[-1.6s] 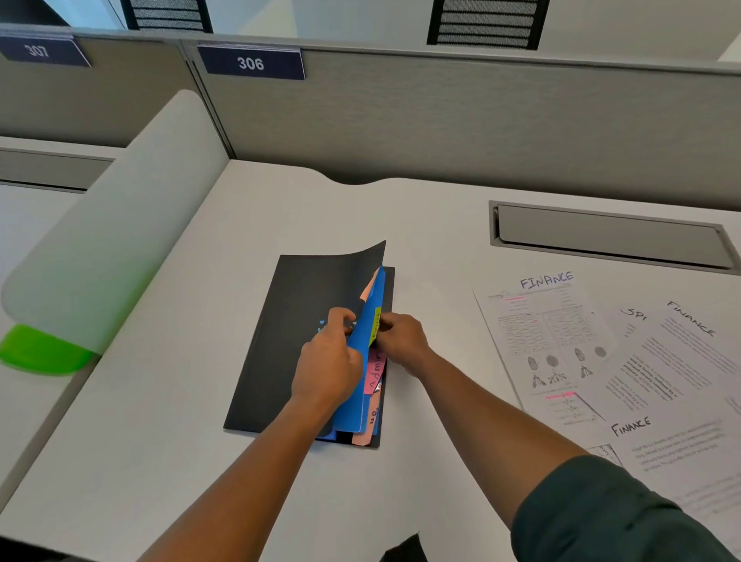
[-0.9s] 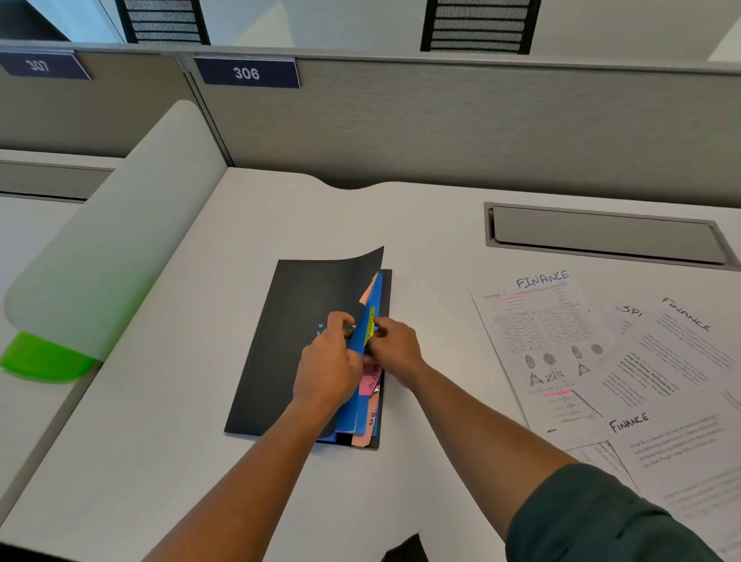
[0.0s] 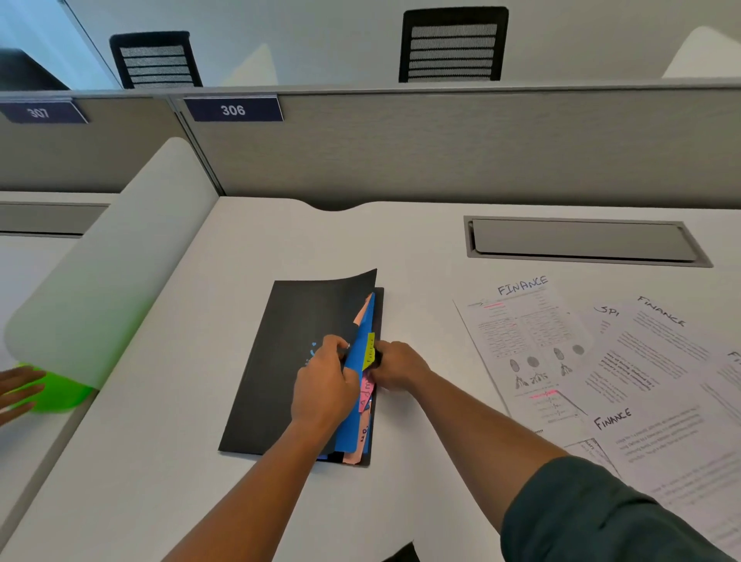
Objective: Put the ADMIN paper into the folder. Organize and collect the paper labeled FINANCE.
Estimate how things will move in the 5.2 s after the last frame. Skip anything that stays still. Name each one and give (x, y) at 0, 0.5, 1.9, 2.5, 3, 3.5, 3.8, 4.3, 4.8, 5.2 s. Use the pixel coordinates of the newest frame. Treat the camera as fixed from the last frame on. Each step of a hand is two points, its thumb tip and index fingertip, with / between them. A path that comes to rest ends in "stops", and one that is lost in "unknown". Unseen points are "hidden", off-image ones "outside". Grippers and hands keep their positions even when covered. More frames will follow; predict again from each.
black expanding folder: (301, 369) (306, 370) (323, 368) stops
FINANCE sheet with diagrams: (529, 353) (529, 353) (537, 359) (526, 372) (480, 381) (461, 369) (526, 293) (559, 270) (625, 300) (634, 320)
FINANCE text sheet: (677, 469) (677, 469) (677, 469) (721, 525) (579, 418) (547, 408) (531, 385) (563, 374) (616, 408) (619, 416)
FINANCE text sheet: (727, 388) (727, 388) (727, 388) (727, 388) (727, 388) (727, 388) (727, 388) outside (740, 464) (728, 456)
left hand: (350, 362)/(345, 350) (363, 377)/(354, 363) (517, 382)/(516, 381) (504, 392)/(507, 373) (496, 414)/(497, 398) (481, 387)/(474, 379) (462, 369)/(460, 360) (484, 355)/(480, 346) (530, 376)/(530, 368) (535, 376)/(533, 372)
right hand: (366, 373)/(368, 354) (378, 361)/(392, 350) (590, 414)/(596, 385) (633, 420)/(611, 404) (558, 326)/(566, 332) (526, 335)/(521, 301) (580, 337)/(585, 318) (697, 427)/outside (740, 471)/outside outside

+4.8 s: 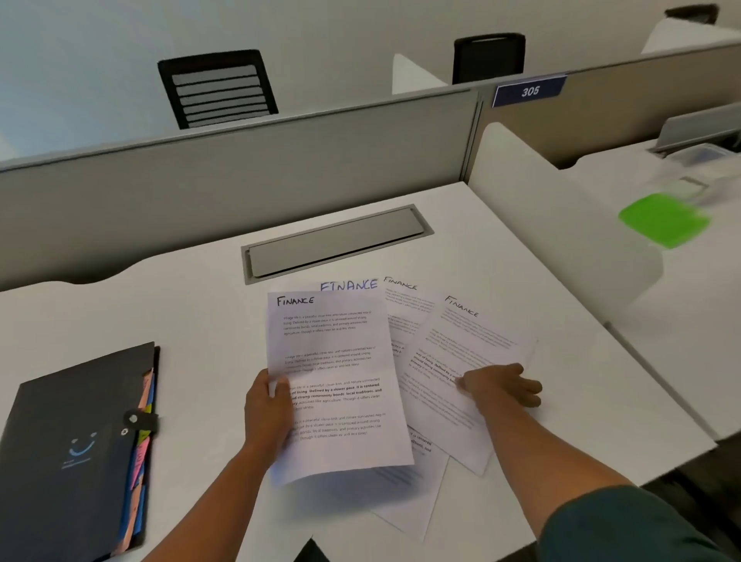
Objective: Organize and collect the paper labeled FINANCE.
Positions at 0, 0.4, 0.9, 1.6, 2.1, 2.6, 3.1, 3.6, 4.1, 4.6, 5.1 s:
FINANCE sheet with diagrams: (347, 285) (362, 298) (356, 298) hidden hidden hidden hidden hidden hidden hidden hidden
FINANCE text sheet: (336, 380) (344, 384) (342, 382) (296, 392) hidden hidden hidden hidden hidden hidden hidden
FINANCE text sheet: (461, 377) (458, 374) (466, 325) (368, 338) (344, 369) (323, 392) (319, 396) (298, 389) (291, 383) hidden hidden
FINANCE text sheet: (405, 319) (405, 319) (405, 319) (405, 319) (405, 319) (406, 341) (408, 343) (407, 290) (364, 306) (314, 368) (266, 289)
left hand: (280, 380)/(285, 372) (288, 377)/(292, 372) (287, 375)/(287, 367) (283, 362)/(283, 360) (293, 347)/(308, 357) (284, 382)/(283, 380) (283, 388)/(279, 381) (252, 385)/(253, 376) (247, 376)/(246, 366) (240, 344)/(275, 353) (241, 312)/(234, 304)
right hand: (453, 383)/(508, 383) (488, 374)/(503, 372) (492, 335)/(494, 331) (395, 331)/(399, 322) (365, 350)/(375, 329) (416, 352)/(444, 343) (429, 347)/(452, 335) (444, 319)/(445, 308) (405, 313)/(405, 308) (345, 342)/(344, 323) (315, 281)/(318, 266)

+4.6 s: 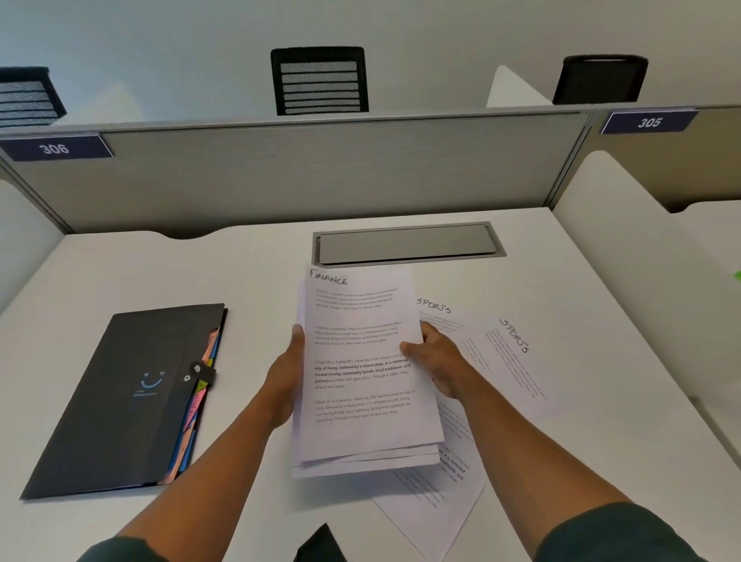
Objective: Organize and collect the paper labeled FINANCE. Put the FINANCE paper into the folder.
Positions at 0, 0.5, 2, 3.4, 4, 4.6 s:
black expanding folder: (137, 395) (137, 395) (137, 395) (129, 396) (116, 399) (112, 400)
FINANCE text sheet: (365, 365) (337, 279) (303, 308) (244, 352) (234, 366) (213, 360)
left hand: (304, 325)/(332, 341) (311, 296)/(307, 287) (286, 321)/(276, 307) (196, 392)/(169, 372) (179, 378)/(163, 364) (160, 390)/(156, 367)
right hand: (399, 347)/(401, 328) (385, 281)/(391, 267) (359, 315)/(361, 294) (317, 338)/(320, 331) (308, 352)/(310, 342) (295, 345)/(295, 338)

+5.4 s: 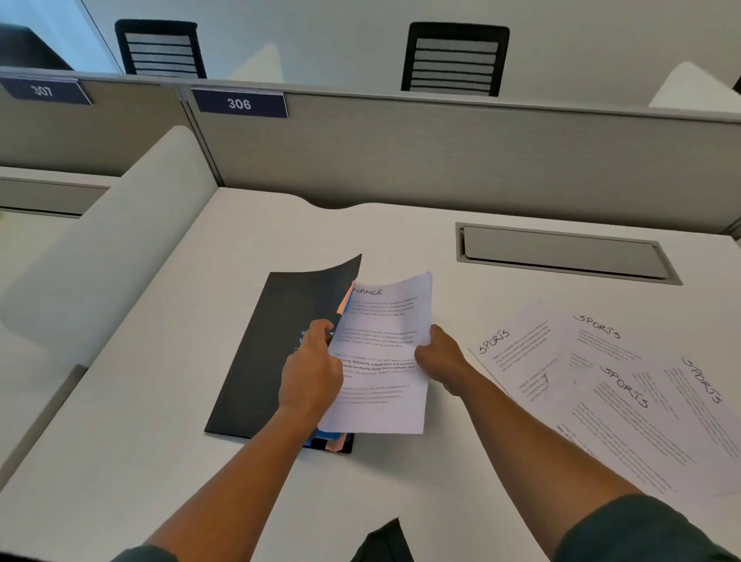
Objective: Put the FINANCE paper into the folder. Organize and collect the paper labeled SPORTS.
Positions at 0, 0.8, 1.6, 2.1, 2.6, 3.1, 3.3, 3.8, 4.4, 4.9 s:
black expanding folder: (287, 353) (288, 354) (296, 357) (297, 359) (301, 359) (292, 352) stops
FINANCE text sheet: (380, 353) (369, 350) (342, 354) (344, 350) hidden hidden hidden hidden hidden hidden
SPORTS text sheet: (619, 440) (619, 440) (619, 440) (619, 440) (619, 440) (619, 440) (619, 440) (621, 475) (630, 467) (688, 433)
SPORTS text sheet: (700, 411) (700, 411) (700, 411) (700, 411) (700, 411) (700, 411) (700, 411) (700, 411) (700, 411) (638, 413)
left hand: (335, 352)/(328, 331) (336, 345)/(331, 334) (342, 341)/(333, 339) (345, 346)/(334, 340) (359, 363)/(342, 348) (415, 379)/(415, 372) (462, 397)/(460, 387) (557, 438)/(530, 406) (569, 422)/(567, 409) (591, 378)/(581, 368)
right hand: (420, 348)/(415, 339) (401, 341)/(397, 335) (348, 337)/(350, 331) (352, 356)/(350, 339) (364, 347)/(374, 340) (461, 371)/(464, 364) (517, 391)/(524, 386) (626, 471)/(642, 459) (663, 441)/(702, 431) (729, 437)/(738, 434)

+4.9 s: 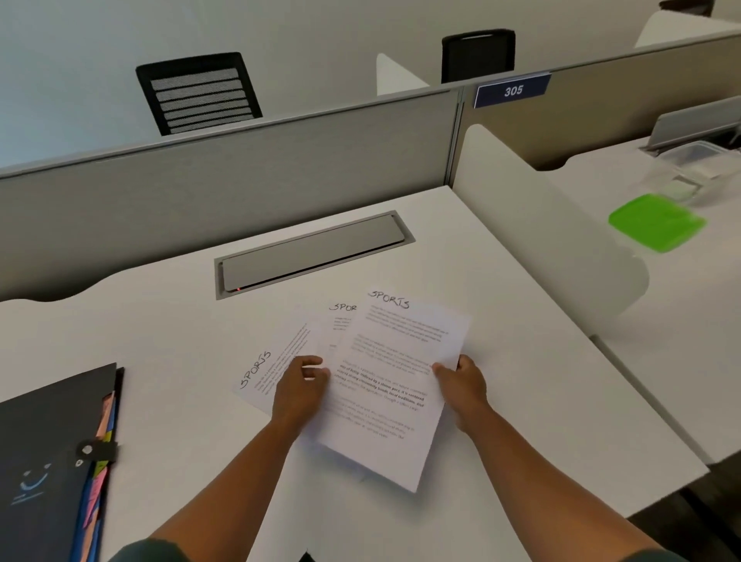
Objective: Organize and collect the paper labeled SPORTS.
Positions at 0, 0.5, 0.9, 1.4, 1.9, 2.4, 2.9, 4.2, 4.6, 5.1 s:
SPORTS text sheet: (388, 385) (425, 368) (416, 368) (398, 360) (414, 376) (411, 379) (394, 369) (395, 388) (399, 381) (404, 380)
SPORTS text sheet: (401, 370) (359, 394) (359, 338) (341, 327) (365, 344) (359, 344) hidden hidden hidden hidden
SPORTS text sheet: (342, 324) (342, 324) (342, 324) (340, 345) (339, 366) (336, 361) (327, 336) (348, 351) (346, 350) (333, 368)
SPORTS text sheet: (281, 362) (281, 362) (281, 362) (281, 362) (281, 362) (281, 362) (281, 362) (299, 373) (305, 372) (294, 404)
left hand: (327, 368)/(320, 362) (362, 371)/(341, 343) (347, 362)/(347, 359) (342, 354)/(349, 357) (339, 385)/(313, 366) (329, 377)/(327, 368) (325, 364)/(324, 361) (301, 406)/(258, 403) (278, 395)/(280, 387) (259, 367)/(267, 373)
right hand: (437, 365)/(439, 360) (474, 356)/(474, 351) (469, 353)/(470, 345) (430, 340)/(439, 334) (451, 351)/(450, 342) (447, 357)/(444, 347) (431, 351)/(431, 340) (430, 365)/(427, 352) (436, 362)/(431, 347) (433, 360)/(433, 348)

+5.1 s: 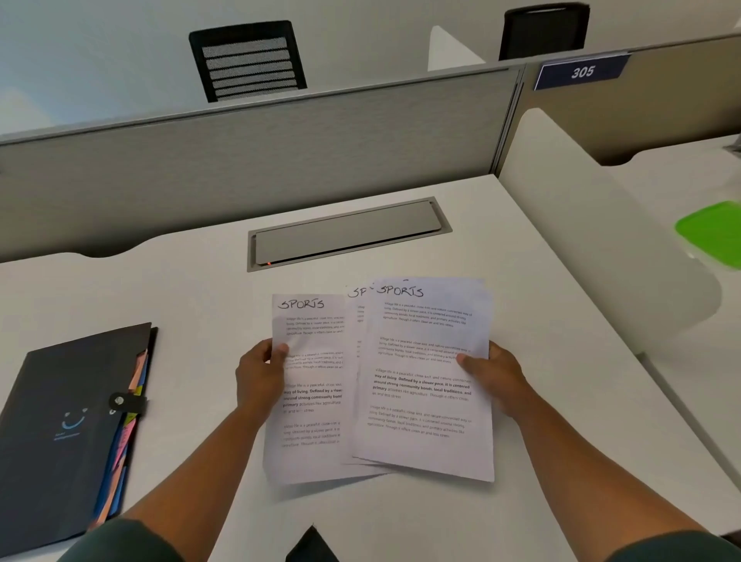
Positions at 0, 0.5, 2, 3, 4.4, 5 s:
SPORTS text sheet: (426, 375) (402, 386) (375, 363) (348, 293) (403, 280) (348, 282)
SPORTS text sheet: (313, 385) (312, 402) hidden hidden hidden hidden
left hand: (281, 344)/(289, 350) (332, 366)/(328, 363) (332, 319)/(347, 325) (321, 288)/(311, 270) (337, 372)/(334, 349) (303, 314)/(299, 304)
right hand: (458, 359)/(459, 346) (439, 367)/(438, 353) (401, 331)/(408, 321) (377, 283)/(386, 268) (426, 298)/(430, 290) (427, 295)/(441, 282)

